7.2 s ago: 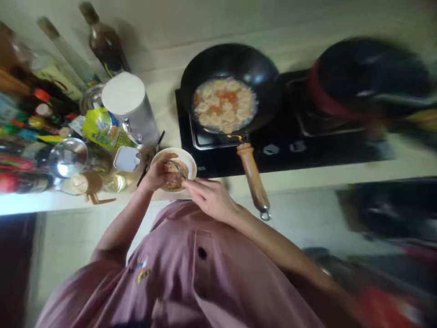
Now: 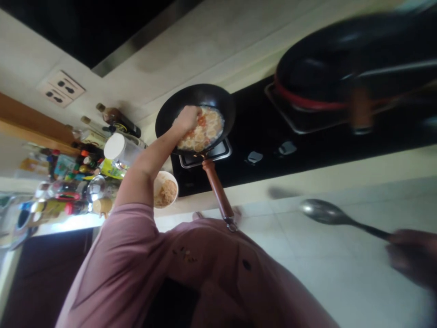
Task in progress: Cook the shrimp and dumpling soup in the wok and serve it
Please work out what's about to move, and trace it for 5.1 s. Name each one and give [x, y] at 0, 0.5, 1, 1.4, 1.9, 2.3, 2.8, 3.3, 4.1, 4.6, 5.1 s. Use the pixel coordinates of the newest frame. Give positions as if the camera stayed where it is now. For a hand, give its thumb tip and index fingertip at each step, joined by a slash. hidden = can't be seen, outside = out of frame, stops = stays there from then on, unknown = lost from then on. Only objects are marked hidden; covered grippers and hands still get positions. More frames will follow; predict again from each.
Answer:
metal spoon with black handle: hidden hidden hidden [173, 188] [171, 190] [171, 203] [175, 201] [173, 203] [168, 192] [162, 191] [165, 195]
small ball of minced filling: hidden hidden hidden hidden hidden hidden hidden [165, 203] [160, 190] stops
left hand: [194, 123]/[199, 121] [190, 118]/[196, 114] [170, 171]/[172, 172] [158, 200]/[161, 195] [166, 204]/[167, 198] [164, 204]/[165, 200] [162, 198]/[166, 199] [164, 208]/[166, 200] [164, 201]/[164, 183] [164, 192]/[166, 191] [167, 193]/[166, 193]

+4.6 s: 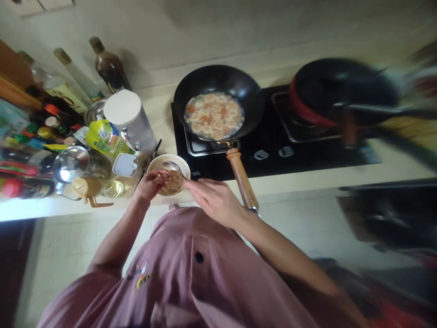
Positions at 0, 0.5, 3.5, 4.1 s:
metal spoon with black handle: [182, 174] [192, 179] [290, 186] [186, 181]
left hand: [170, 176]/[168, 176] [166, 179]/[164, 178] [188, 126]/[190, 128] [165, 194]/[169, 188]
right hand: [193, 191]/[182, 190] [207, 190]/[197, 186] [297, 206]/[296, 205] [189, 188]/[186, 188]

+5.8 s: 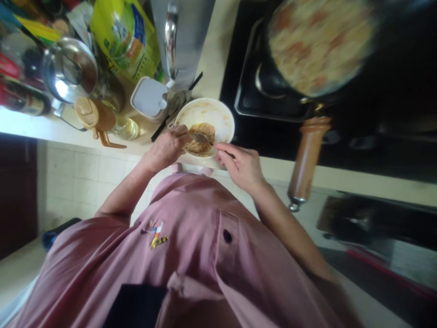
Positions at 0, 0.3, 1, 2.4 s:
metal spoon with black handle: [212, 144] [210, 151] [201, 142] [226, 139]
small ball of minced filling: hidden hidden [193, 144] [199, 122]
right hand: [220, 154]/[210, 151] [218, 153]/[211, 153] [209, 154]/[200, 152] [235, 163]/[220, 155]

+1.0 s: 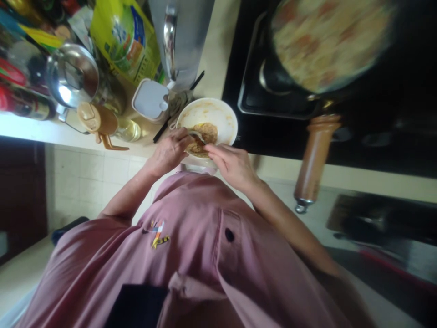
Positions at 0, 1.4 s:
metal spoon with black handle: [203, 142] [228, 140]
small ball of minced filling: [195, 145] [200, 123]
left hand: [188, 150]/[193, 145] [216, 132]/[212, 119]
right hand: [212, 154]/[202, 152] [238, 164]/[222, 157]

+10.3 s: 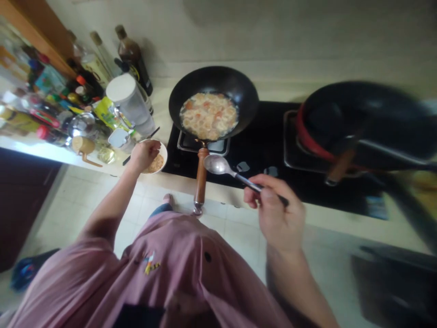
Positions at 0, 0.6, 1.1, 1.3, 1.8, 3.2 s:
metal spoon with black handle: [242, 179] [166, 164] [163, 160] [156, 167] [156, 170] [158, 150]
small ball of minced filling: hidden hidden hidden hidden [151, 169] [147, 153]
left hand: [156, 152]/[160, 150] [148, 163]/[152, 158] [151, 175]/[155, 168] [151, 174]/[155, 168] [151, 174]/[153, 168] [151, 153]/[151, 155]
right hand: [260, 189]/[245, 184] [168, 169]/[164, 167] [162, 167]/[159, 166] [160, 170]/[156, 169] [159, 172]/[156, 173] [164, 168]/[155, 161]

